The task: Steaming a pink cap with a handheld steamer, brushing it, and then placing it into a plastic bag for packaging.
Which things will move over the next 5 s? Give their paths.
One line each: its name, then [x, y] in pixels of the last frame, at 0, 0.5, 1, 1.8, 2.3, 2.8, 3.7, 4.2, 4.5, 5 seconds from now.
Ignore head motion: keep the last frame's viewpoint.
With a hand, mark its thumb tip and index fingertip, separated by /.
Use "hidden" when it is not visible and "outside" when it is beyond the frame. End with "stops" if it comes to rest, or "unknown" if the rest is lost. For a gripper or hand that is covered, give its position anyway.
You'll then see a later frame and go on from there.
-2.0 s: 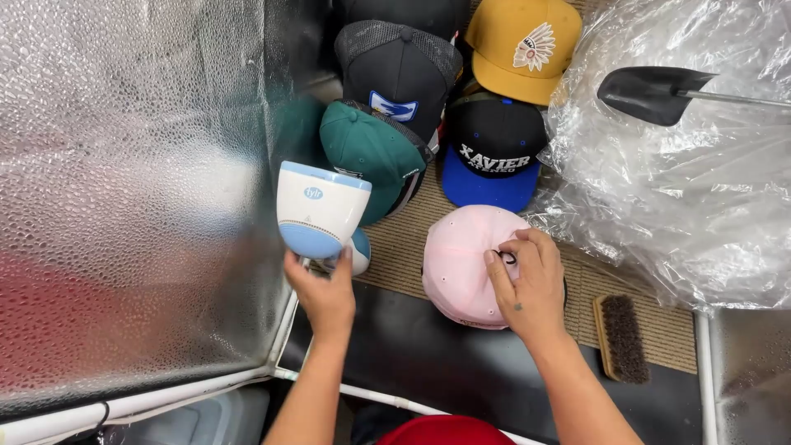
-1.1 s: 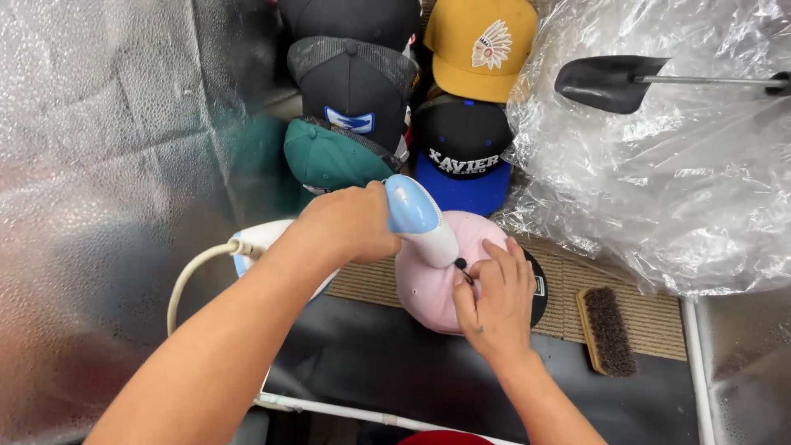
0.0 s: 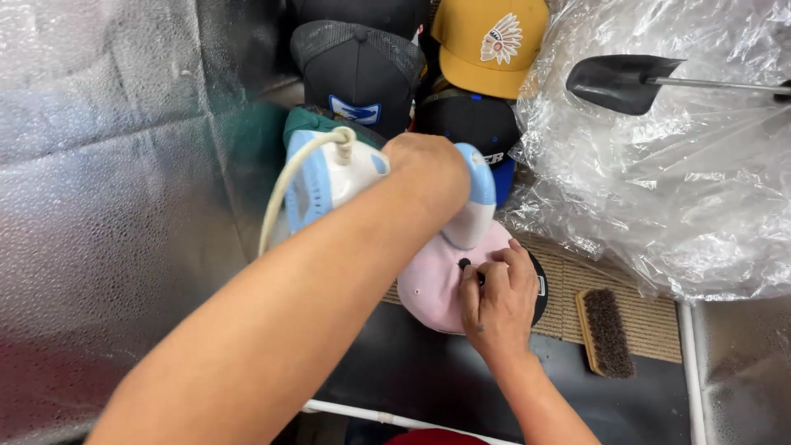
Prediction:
white and blue handheld steamer: [377, 173] [374, 176] [380, 173] [356, 187] [375, 173] [396, 157] [399, 172] [359, 185] [332, 236] [345, 245]
left hand: [427, 200]/[429, 184] [429, 200]/[429, 185] [441, 195]/[433, 173] [401, 200]/[399, 188] [424, 185]/[424, 178] [446, 188]/[451, 169] [448, 196]/[451, 180] [408, 184]/[409, 178] [370, 222]/[368, 215] [382, 226]/[379, 219]
right hand: [471, 267]/[483, 276] [472, 267]/[481, 276] [474, 266]/[484, 274] [465, 269]/[486, 262] stops

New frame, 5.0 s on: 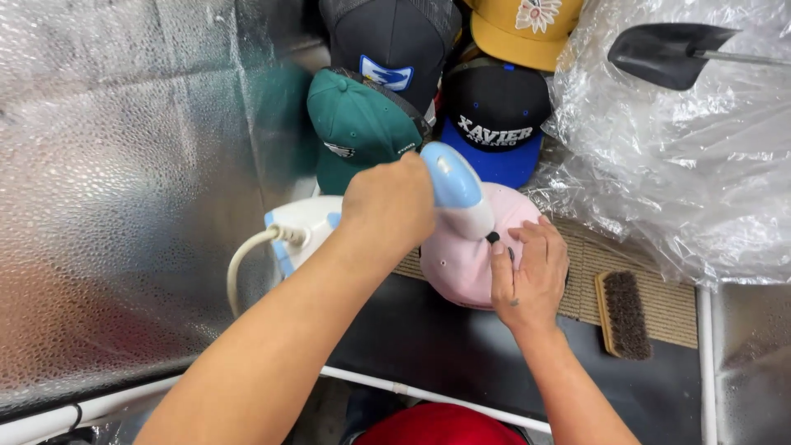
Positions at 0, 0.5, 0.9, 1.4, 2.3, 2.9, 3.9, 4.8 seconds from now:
white and blue handheld steamer: [371, 213] [358, 201] [367, 213] [354, 245] [398, 301] [377, 330] [369, 271] [367, 250]
pink cap with black brim: [486, 247] [487, 244] [486, 245] [486, 241] [490, 258] [492, 253] [492, 257] [496, 260]
left hand: [410, 194]/[406, 188] [387, 193]/[368, 181] [393, 203]/[374, 189] [385, 241]/[363, 219] [423, 283]/[422, 266] [405, 303]/[397, 295] [400, 260]/[394, 251] [409, 227]/[404, 224]
right hand: [498, 245]/[512, 237] [498, 243]/[512, 235] [496, 245]/[511, 236] [489, 252]/[534, 211] [504, 239]/[520, 199] [513, 214]/[512, 190] [510, 222]/[508, 199] [512, 220]/[509, 198]

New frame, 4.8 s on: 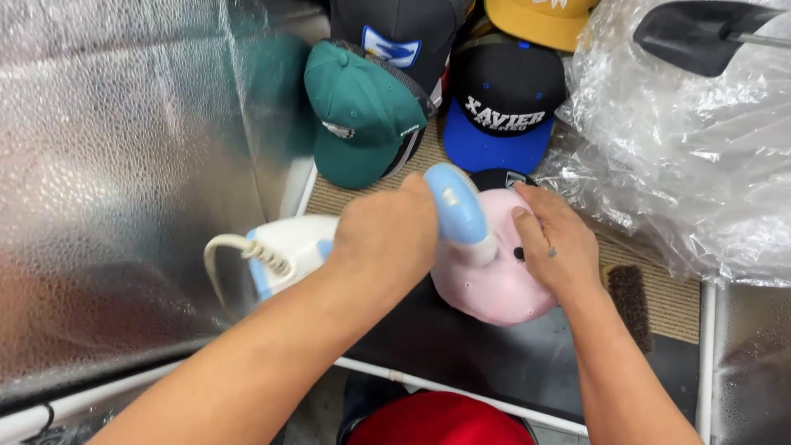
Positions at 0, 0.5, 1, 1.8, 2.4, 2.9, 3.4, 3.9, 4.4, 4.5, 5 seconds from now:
white and blue handheld steamer: [365, 241] [374, 249] [371, 282] [366, 270] [360, 288] [388, 286] [360, 314] [370, 260] [369, 238] [376, 219] [356, 328]
left hand: [410, 218]/[405, 214] [419, 234]/[426, 232] [417, 259]/[421, 265] [408, 249]/[411, 248] [401, 266]/[401, 266] [442, 267]/[444, 270] [399, 305]/[368, 278] [400, 250]/[399, 242] [405, 236]/[400, 223] [413, 217]/[399, 194] [363, 338]/[348, 309]

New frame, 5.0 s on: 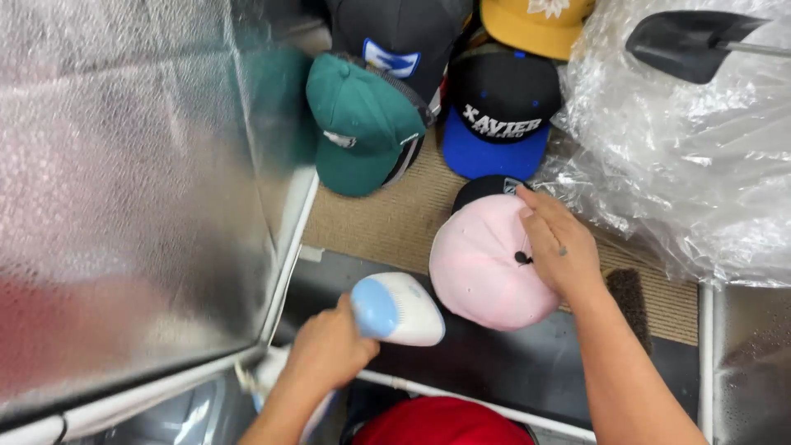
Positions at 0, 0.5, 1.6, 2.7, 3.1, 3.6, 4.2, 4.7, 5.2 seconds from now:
white and blue handheld steamer: [358, 334] [429, 313] [410, 258] [367, 214] [373, 218] [375, 195] [373, 185] [380, 228] [385, 273]
pink cap with black brim: [496, 256] [513, 257] [499, 233] [494, 239] [498, 239] [492, 237] [491, 236] [505, 237] [495, 235]
left hand: [366, 344]/[350, 315] [451, 311]/[429, 261] [436, 261]/[409, 218] [410, 191]/[413, 186] [425, 198]/[433, 195] [418, 183]/[419, 174] [415, 165]/[416, 160] [428, 207]/[430, 202] [412, 267]/[365, 249]
right hand: [530, 214]/[519, 191] [553, 188]/[518, 192] [526, 245]/[556, 207] [520, 193]/[522, 195] stops

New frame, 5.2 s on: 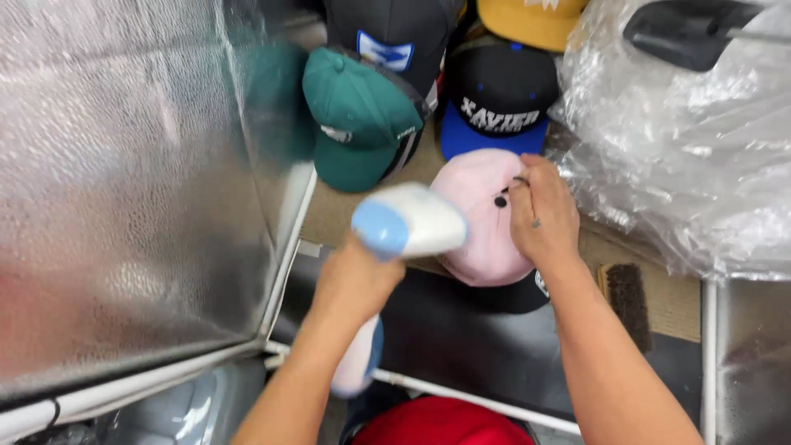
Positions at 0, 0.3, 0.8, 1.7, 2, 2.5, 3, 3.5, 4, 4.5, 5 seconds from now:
white and blue handheld steamer: [381, 266] [384, 294] [374, 283] [370, 261] [368, 286] [368, 274] [367, 269] [366, 233] [365, 191] [362, 213] [411, 335]
left hand: [407, 259]/[361, 242] [406, 265]/[399, 272] [398, 263]/[393, 263] [398, 243]/[392, 238] [396, 266]/[391, 262] [393, 256]/[388, 251] [393, 252]/[389, 248] [404, 225]/[367, 200] [413, 181]/[406, 162] [411, 190]/[410, 181] [434, 314]/[390, 296]
right hand: [518, 183]/[519, 184] [521, 182]/[522, 184] [521, 184]/[513, 160] [521, 184]/[510, 162] [519, 185]/[509, 162] [517, 185]/[509, 164] [519, 187]/[510, 165] [519, 186]/[510, 165] [520, 183]/[510, 163] stops

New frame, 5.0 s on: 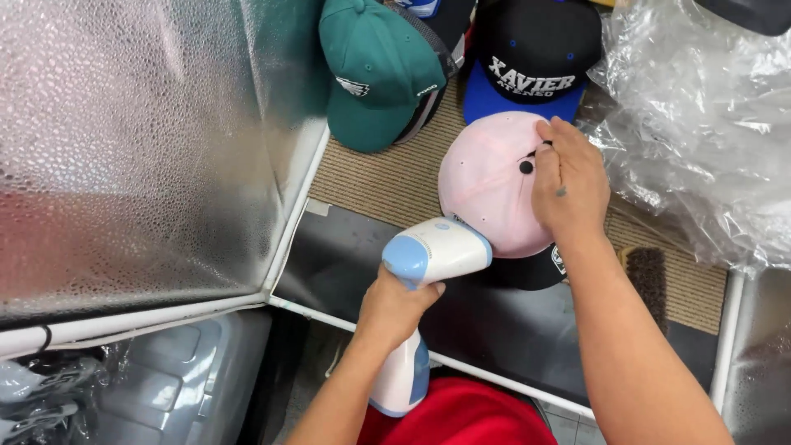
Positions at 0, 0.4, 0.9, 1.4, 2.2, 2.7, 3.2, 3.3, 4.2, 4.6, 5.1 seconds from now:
white and blue handheld steamer: [414, 303] [465, 328] [460, 315] [423, 291] [385, 234] [377, 208] [398, 123] [381, 135] [380, 138] [384, 167] [355, 238]
left hand: [439, 283]/[395, 262] [471, 285]/[469, 296] [461, 273]/[460, 285] [438, 254]/[431, 267] [415, 205]/[404, 211] [410, 188]/[401, 188] [436, 116]/[428, 102] [426, 126]/[423, 111] [428, 118]/[427, 112] [425, 138]/[428, 144] [370, 243]/[332, 217]
right hand: [549, 148]/[541, 126] [552, 150]/[541, 125] [551, 152]/[541, 127] [548, 150]/[541, 128] [547, 152]/[538, 131] [550, 154]/[541, 130] [546, 154]/[544, 135] [545, 152]/[551, 147] [550, 153]/[547, 151] [553, 152]/[549, 150] [583, 216]/[574, 199]

